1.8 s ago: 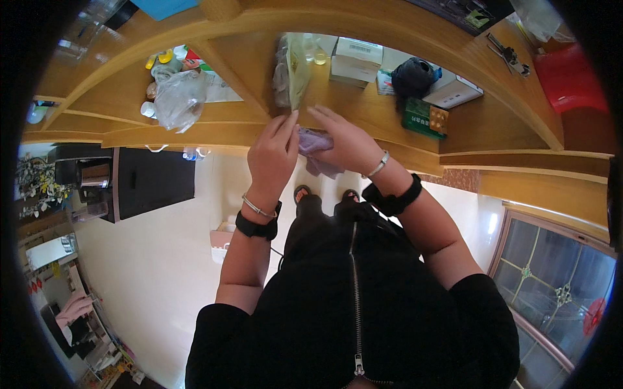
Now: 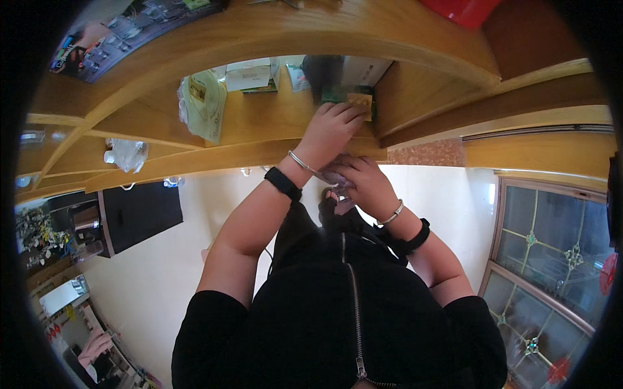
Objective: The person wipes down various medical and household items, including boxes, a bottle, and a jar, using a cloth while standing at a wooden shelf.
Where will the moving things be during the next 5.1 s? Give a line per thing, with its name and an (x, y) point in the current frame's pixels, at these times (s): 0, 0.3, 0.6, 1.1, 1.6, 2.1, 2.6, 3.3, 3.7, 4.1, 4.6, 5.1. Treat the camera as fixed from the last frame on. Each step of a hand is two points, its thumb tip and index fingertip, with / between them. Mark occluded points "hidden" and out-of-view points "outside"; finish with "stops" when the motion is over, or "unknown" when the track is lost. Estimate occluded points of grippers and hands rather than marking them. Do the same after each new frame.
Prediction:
purple cloth: (339, 185) (327, 162) (305, 124) (285, 134) (318, 176) (334, 178) (330, 136) (310, 137) (303, 135) (302, 134) (312, 139) (307, 193)
gold pill blister pack: (360, 105) (303, 114) (280, 128) (277, 122) (265, 98) (400, 9) (395, 14) stops
metal nail clipper: outside outside outside outside outside hidden hidden hidden hidden outside (284, 157) (269, 161)
left hand: (352, 129)/(364, 116) (293, 121)/(294, 112) (281, 138)/(274, 124) (269, 145)/(264, 119) (252, 149)/(258, 119) (394, 60)/(425, 23) (315, 12)/outside (258, 38)/outside outside outside (285, 170)/(273, 140) (280, 176)/(265, 153)
right hand: (343, 185)/(332, 166) (348, 177)/(338, 157) (320, 148)/(310, 122) (301, 157)/(285, 132) (326, 155)/(317, 125) (348, 154)/(340, 125) (346, 151)/(335, 123) (333, 153)/(317, 121) (324, 154)/(308, 118) (323, 155)/(308, 119) (331, 178)/(323, 135) (327, 201)/(297, 164)

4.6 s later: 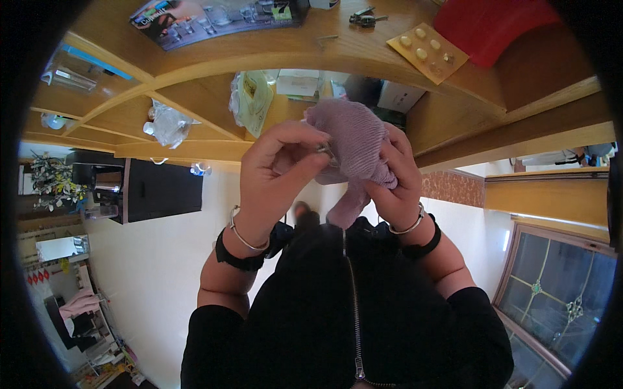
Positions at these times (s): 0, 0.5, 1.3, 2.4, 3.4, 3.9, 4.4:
purple cloth: (349, 146) (335, 191) (339, 153) (344, 133) (339, 168) (335, 174) (344, 162)
metal nail clipper: (326, 151) (313, 152) (304, 161) (298, 157) (280, 111) (276, 101) hidden
left hand: (323, 164)/(319, 136) (318, 168)/(311, 145) (310, 171)/(304, 153) (299, 170)/(288, 156) (293, 125)/(287, 116) (296, 116)/(288, 102) (305, 123)/(302, 108)
right hand: (358, 183)/(359, 143) (351, 202)/(332, 164) (352, 182)/(340, 142) (350, 165)/(337, 135) (356, 183)/(343, 158) (352, 188)/(338, 162) (363, 192)/(362, 158)

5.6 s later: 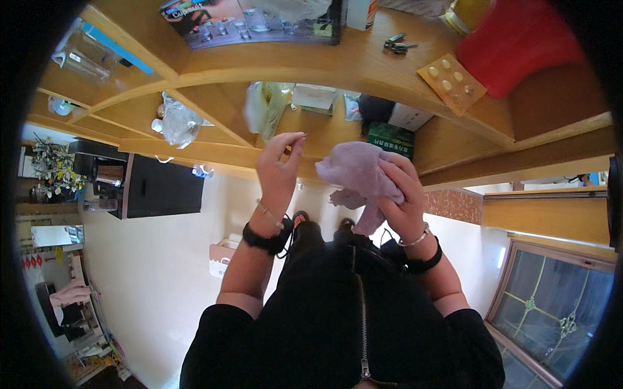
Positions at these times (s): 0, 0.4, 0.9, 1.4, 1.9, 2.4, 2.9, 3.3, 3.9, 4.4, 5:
purple cloth: (356, 175) (342, 183) (349, 188) (358, 193) (368, 196) (380, 203) (383, 201) (384, 200) stops
bunch of small keys: (397, 45) (397, 45) (397, 45) (397, 45) (397, 45) (399, 44) (401, 44) (403, 44) (397, 39) (408, 56) (382, 6)
left hand: (301, 142)/(299, 135) (297, 124)/(297, 122) (289, 131)/(291, 120) (301, 131)/(297, 119) (321, 114)/(322, 97) (401, 49)/(406, 29) (380, 40)/(392, 32) (404, 38)/(409, 28) (401, 37)/(404, 32) (405, 47)/(411, 42) (408, 54)/(418, 48)
right hand: (378, 196)/(375, 161) (359, 196)/(351, 169) (366, 199)/(358, 174) (375, 203)/(367, 178) (386, 210)/(380, 184) (398, 232)/(405, 198) (402, 230)/(408, 195) (401, 227)/(407, 193) (406, 223)/(411, 190) (403, 222)/(408, 188) (406, 217)/(407, 184)

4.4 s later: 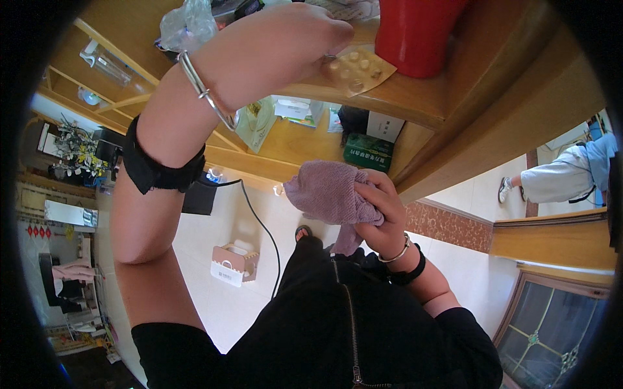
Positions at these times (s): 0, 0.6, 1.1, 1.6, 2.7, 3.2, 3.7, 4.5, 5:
purple cloth: (330, 194) (332, 194) (312, 163) (321, 162) (350, 199) (354, 204) (374, 195) (338, 193) (357, 191)
bunch of small keys: (329, 58) (265, 26) hidden hidden hidden hidden hidden hidden hidden
dark blue thread spool: (353, 120) (353, 120) (353, 120) (353, 120) (353, 112) (351, 108) (300, 155) (300, 214) (299, 210)
left hand: (323, 51)/(325, 45) (293, 55)/(298, 48) (285, 139)/(285, 139) (290, 119)/(283, 108) (356, 125)/(342, 102) (363, 120)/(342, 95) (315, 174)/(292, 135) (297, 236)/(307, 182) (310, 238)/(300, 177)
right hand: (351, 222)/(348, 185) (356, 219)/(352, 183) (327, 152)/(324, 145) (332, 155)/(330, 149) (361, 198)/(357, 185) (365, 204)/(363, 190) (383, 204)/(386, 185) (344, 216)/(349, 185) (354, 222)/(353, 202)

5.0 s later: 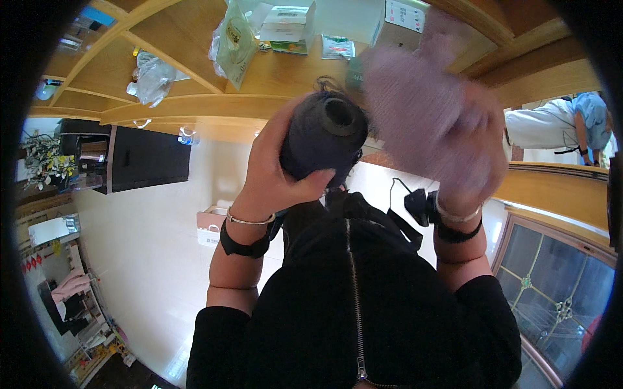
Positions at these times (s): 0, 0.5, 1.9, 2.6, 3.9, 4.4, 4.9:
purple cloth: (414, 105) (390, 105) (338, 86) (289, 46) (320, 42) (364, 107) (348, 126)
dark blue thread spool: (324, 138) (327, 156) (241, 84) (255, 76) (263, 74) (261, 87) (259, 64)
left hand: (336, 177)/(313, 99) (344, 179)/(334, 110) (247, 99)/(232, 70) (291, 101)/(253, 21) (277, 84)/(269, 54) (248, 82)/(266, 70) (278, 74)/(242, 54)
right hand: (408, 147)/(412, 119) (389, 145)/(389, 117) (352, 96)/(355, 76) (308, 84)/(297, 64) (333, 66)/(333, 38) (374, 109)/(377, 96) (358, 135)/(358, 119)

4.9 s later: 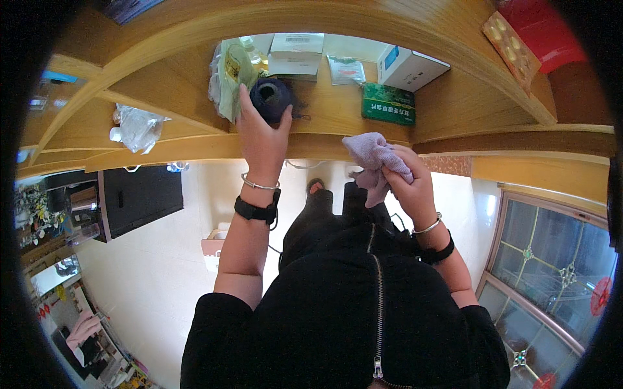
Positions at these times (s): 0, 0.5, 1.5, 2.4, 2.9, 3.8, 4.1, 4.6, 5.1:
purple cloth: (375, 162) (358, 191) (425, 142) (338, 134) (357, 132) (367, 110) (364, 99) (366, 87) (343, 115)
green medicine tin: (388, 104) (388, 104) (357, 153) (296, 149) (310, 149) (343, 181) (341, 172) (300, 146) (290, 139)
left hand: (290, 107)/(246, 87) (350, 130)/(350, 92) (352, 184)/(333, 91) (241, 136)/(295, 84) (283, 170)/(296, 82) (350, 258)/(296, 84) (351, 245)/(317, 97) (226, 129)/(286, 90) (232, 121)/(268, 98)
right hand: (385, 171)/(384, 154) (372, 204)/(362, 188) (426, 181)/(431, 154) (335, 183)/(332, 165) (351, 168)/(349, 139) (381, 147)/(371, 117) (390, 144)/(378, 101) (371, 133)/(365, 79) (342, 151)/(329, 116)

